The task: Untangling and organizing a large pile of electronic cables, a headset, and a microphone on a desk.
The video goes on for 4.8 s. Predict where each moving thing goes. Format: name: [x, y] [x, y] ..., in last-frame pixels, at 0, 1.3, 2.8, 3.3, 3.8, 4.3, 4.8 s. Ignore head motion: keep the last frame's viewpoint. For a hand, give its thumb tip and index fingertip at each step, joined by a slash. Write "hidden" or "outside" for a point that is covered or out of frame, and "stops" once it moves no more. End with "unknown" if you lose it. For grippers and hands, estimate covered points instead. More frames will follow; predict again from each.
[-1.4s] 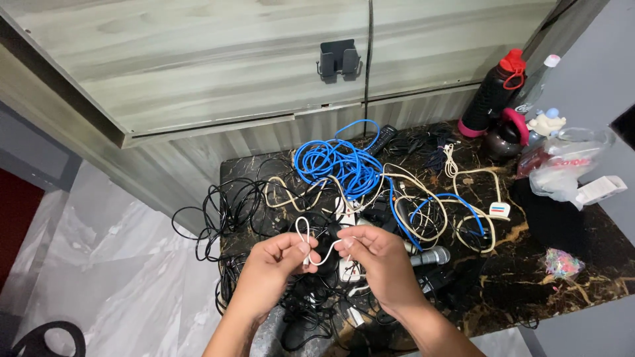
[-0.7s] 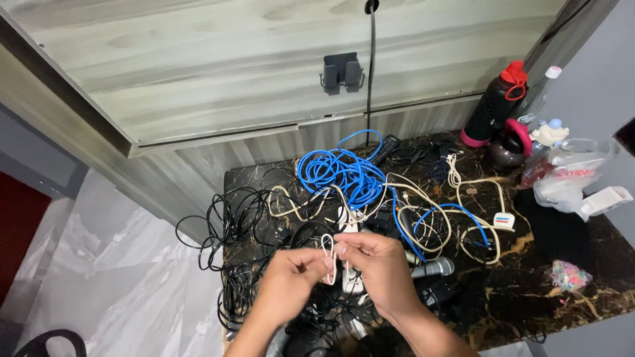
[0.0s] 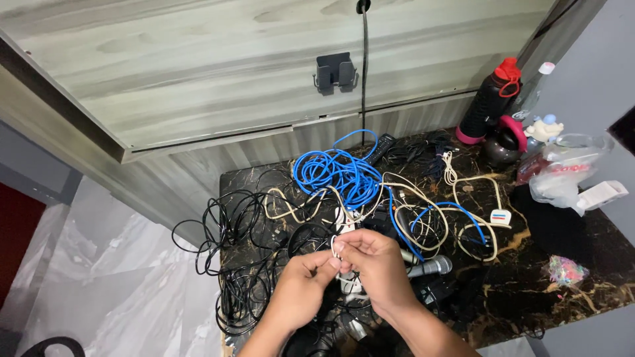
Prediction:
short white cable: [335, 252] [294, 238] [343, 270] [333, 267] [335, 267] [337, 263] [336, 270]
left hand: [339, 259]/[348, 267] [293, 235]/[305, 233] [344, 272]/[354, 276] [333, 266]/[344, 272] [333, 269]/[336, 289] [334, 263]/[335, 277] [336, 272]/[334, 279]
right hand: [339, 246]/[334, 245] [341, 246]/[339, 263] [349, 248]/[331, 243] [349, 244]/[325, 239] [339, 258]/[326, 250] [343, 255]/[336, 246] [338, 270]/[332, 272]

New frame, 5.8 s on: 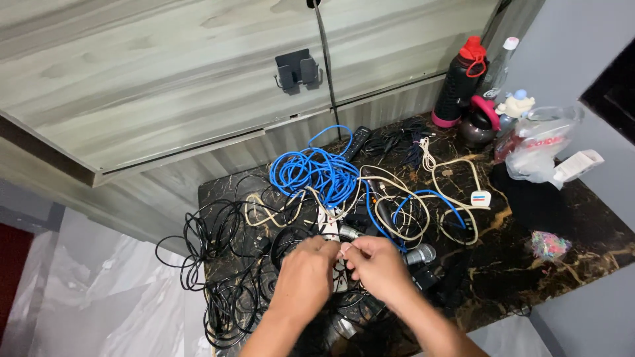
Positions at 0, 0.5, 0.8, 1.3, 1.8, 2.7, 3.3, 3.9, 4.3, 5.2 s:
short white cable: [342, 252] [364, 245] [377, 242] [398, 235] [398, 258] [397, 309] [455, 296] [510, 260] [546, 253] [591, 288]
left hand: [327, 260]/[335, 253] [358, 243]/[358, 242] [372, 224]/[383, 212] [388, 239]/[400, 231] [384, 256]/[388, 257] [388, 310]/[392, 305] [437, 305]/[448, 302] [496, 267]/[497, 266] [494, 252]/[490, 248] [560, 249]/[562, 247]
right hand: [345, 248]/[342, 258] [360, 234]/[364, 255] [374, 222]/[369, 234] [395, 233]/[388, 247] [376, 259]/[370, 270] [410, 309]/[397, 307] [456, 297]/[441, 299] [516, 248]/[497, 252] [548, 254]/[539, 269] [592, 287]/[578, 292]

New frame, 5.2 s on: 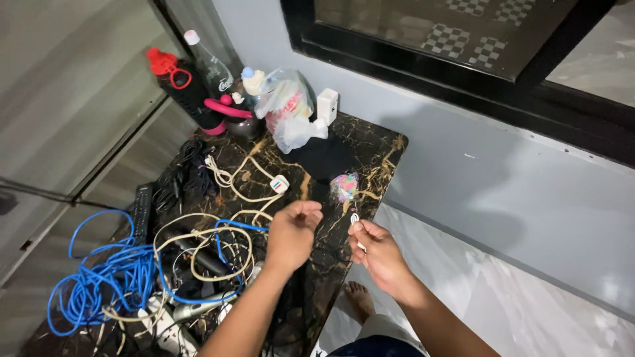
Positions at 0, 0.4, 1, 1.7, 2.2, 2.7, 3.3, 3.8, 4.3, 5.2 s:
short white cable: [356, 226] [373, 214] [376, 205] [383, 200] [354, 190] [317, 214] [273, 273] [226, 334] outside outside
small pink rubber band: hidden hidden hidden hidden hidden hidden hidden [226, 331] [200, 346] outside
left hand: [316, 214]/[319, 208] [346, 208]/[347, 205] [355, 200]/[358, 202] [367, 191]/[362, 190] [349, 193]/[350, 196] [310, 227]/[309, 231] [269, 293]/[271, 296] [202, 317]/[213, 322] outside outside
right hand: [356, 224]/[350, 236] [375, 215]/[370, 225] [378, 208]/[377, 217] [386, 204]/[382, 212] [355, 194]/[348, 203] [318, 216]/[318, 229] [277, 278]/[286, 288] [227, 341]/[238, 350] outside [193, 356]/outside

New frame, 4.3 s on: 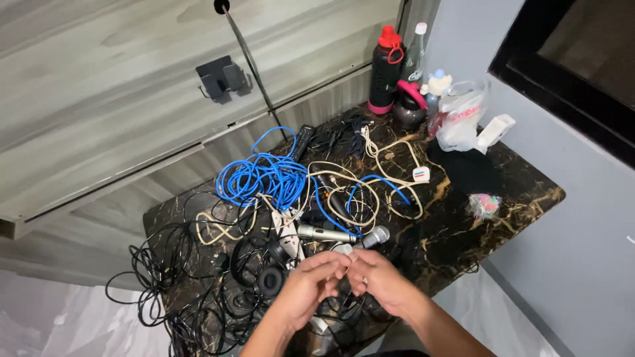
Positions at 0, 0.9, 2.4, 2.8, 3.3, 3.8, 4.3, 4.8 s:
short white cable: [349, 258] [335, 249] [331, 231] [337, 221] [331, 239] [339, 248] [340, 235] [348, 231]
small pink rubber band: [353, 246] [323, 241] hidden hidden hidden hidden hidden hidden
left hand: [336, 265]/[346, 263] [332, 250]/[321, 231] [341, 245]/[339, 242] [335, 245]/[337, 252] [318, 230]/[332, 228] [332, 245]/[337, 243] [345, 245]/[347, 241] [346, 240]/[346, 234]
right hand: [350, 261]/[348, 270] [341, 252]/[339, 259] [337, 234]/[333, 235] [342, 218]/[341, 221] [336, 237]/[338, 238] [344, 246]/[341, 248] [341, 228]/[343, 235] [348, 226]/[350, 230]

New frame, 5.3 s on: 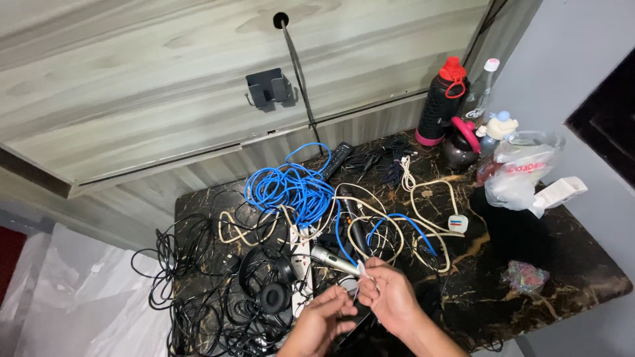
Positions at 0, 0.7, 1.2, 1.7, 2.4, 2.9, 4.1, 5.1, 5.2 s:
short white cable: [364, 274] [340, 297] [365, 286] [354, 285] [342, 316] [347, 297] [344, 304] [355, 309] [359, 314]
left hand: [343, 294]/[346, 299] [330, 289]/[338, 293] [350, 311]/[354, 302] [353, 316]/[353, 305] [334, 301]/[338, 310] [342, 302]/[341, 302] [340, 298]/[341, 302] [347, 305]/[351, 296] [346, 303]/[348, 299]
right hand: [370, 271]/[368, 269] [345, 296]/[342, 298] [365, 277]/[357, 279] [358, 282]/[355, 285] [344, 317]/[348, 314] [351, 298]/[352, 297] [350, 301]/[350, 307] [351, 304]/[354, 309] [348, 304]/[351, 313]

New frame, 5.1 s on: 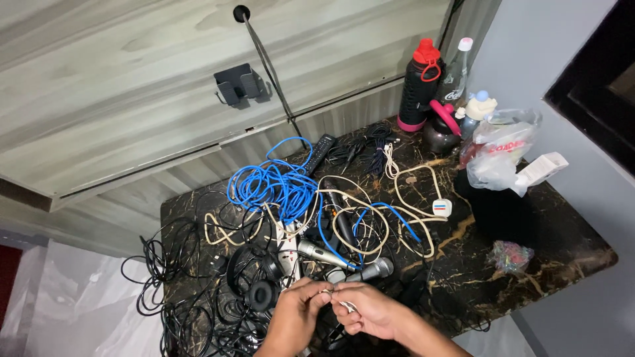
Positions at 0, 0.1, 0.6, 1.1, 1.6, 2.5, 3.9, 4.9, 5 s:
short white cable: [339, 300] [343, 305] [332, 290] [338, 270] [342, 230] [365, 197] [370, 187] stops
small pink rubber band: hidden hidden hidden [335, 265] [347, 238] [365, 197] [370, 187] stops
left hand: [327, 298]/[331, 288] [326, 296]/[328, 291] [331, 283]/[328, 288] [332, 253]/[331, 256] [344, 213]/[343, 214] [358, 196]/[356, 194] [360, 241]/[357, 240] [306, 275]/[308, 276] [308, 277]/[311, 276]
right hand: [333, 296]/[336, 301] [331, 296]/[334, 305] [338, 286]/[337, 301] [344, 260]/[346, 274] [349, 228]/[344, 229] [368, 189]/[366, 190] [359, 218]/[365, 210] [357, 272]/[352, 250] [358, 278]/[352, 254]

